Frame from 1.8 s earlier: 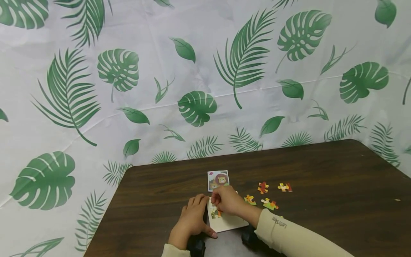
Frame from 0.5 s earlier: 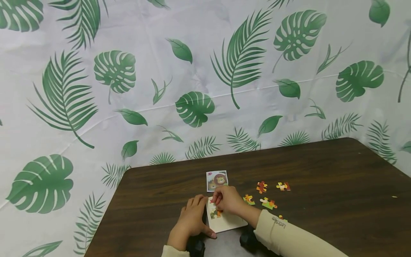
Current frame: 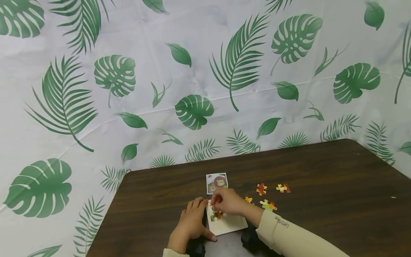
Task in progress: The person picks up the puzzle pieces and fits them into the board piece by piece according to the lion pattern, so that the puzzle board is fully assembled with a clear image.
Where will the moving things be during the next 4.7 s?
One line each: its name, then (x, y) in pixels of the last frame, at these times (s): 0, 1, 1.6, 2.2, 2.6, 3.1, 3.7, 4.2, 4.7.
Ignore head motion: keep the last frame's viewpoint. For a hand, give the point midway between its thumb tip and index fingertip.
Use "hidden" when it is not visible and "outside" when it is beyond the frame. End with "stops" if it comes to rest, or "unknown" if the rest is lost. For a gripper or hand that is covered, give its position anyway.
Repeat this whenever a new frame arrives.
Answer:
right hand: (215, 206) (242, 184) (254, 181) (260, 185) (261, 187) (261, 188) (260, 188) stops

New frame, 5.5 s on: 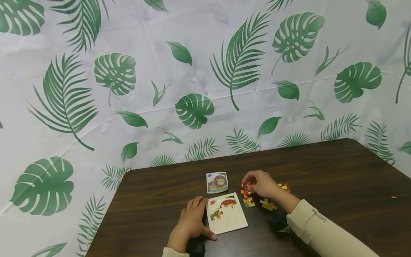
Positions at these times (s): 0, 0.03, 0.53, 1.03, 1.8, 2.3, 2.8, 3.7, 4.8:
red lion mane puzzle piece: (246, 191) (245, 191) (237, 196) (232, 199) (225, 208) (224, 210) stops
right hand: (247, 186) (247, 186) (239, 190) (234, 194) (226, 202) (226, 204) (226, 205) (226, 206) (226, 209)

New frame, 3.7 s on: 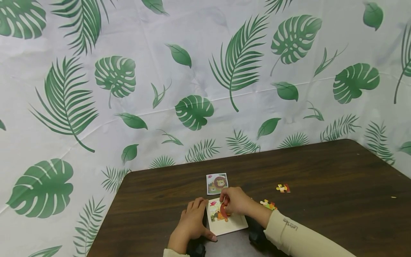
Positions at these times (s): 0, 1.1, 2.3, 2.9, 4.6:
right hand: (226, 207) (226, 210) (256, 186) (277, 180) (282, 189)

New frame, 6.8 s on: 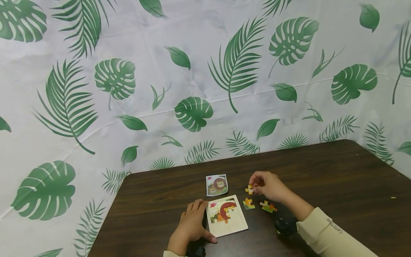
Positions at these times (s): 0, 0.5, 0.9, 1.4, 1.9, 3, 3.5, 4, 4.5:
yellow and red lion face puzzle piece: (250, 189) (240, 196) (233, 205) (232, 208) (232, 211) stops
right hand: (253, 188) (242, 194) (237, 199) (234, 204) (234, 208) (233, 209) (234, 209) (233, 210) (236, 197)

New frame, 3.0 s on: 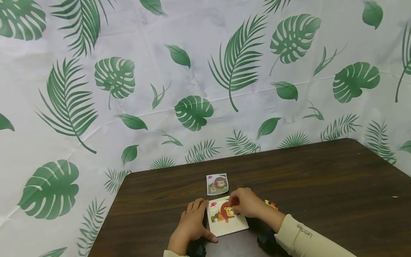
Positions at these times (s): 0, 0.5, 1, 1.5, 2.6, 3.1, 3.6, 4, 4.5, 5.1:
orange and green corner puzzle piece: hidden hidden hidden hidden (249, 203) (249, 203) (248, 200) (247, 200) (240, 204) (231, 211)
right hand: (234, 209) (234, 209) (234, 209) (236, 197) (251, 203) (251, 202) (250, 196) (249, 196) (241, 198) (231, 205)

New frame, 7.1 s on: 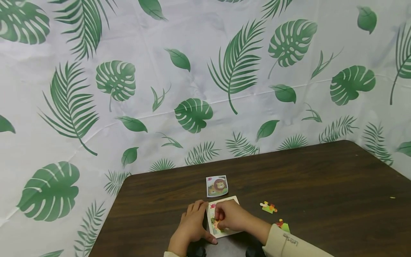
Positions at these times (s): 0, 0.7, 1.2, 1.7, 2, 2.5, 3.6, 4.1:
right hand: (220, 223) (221, 223) (220, 221) (220, 219) (220, 221) (220, 222) (258, 198) (269, 205)

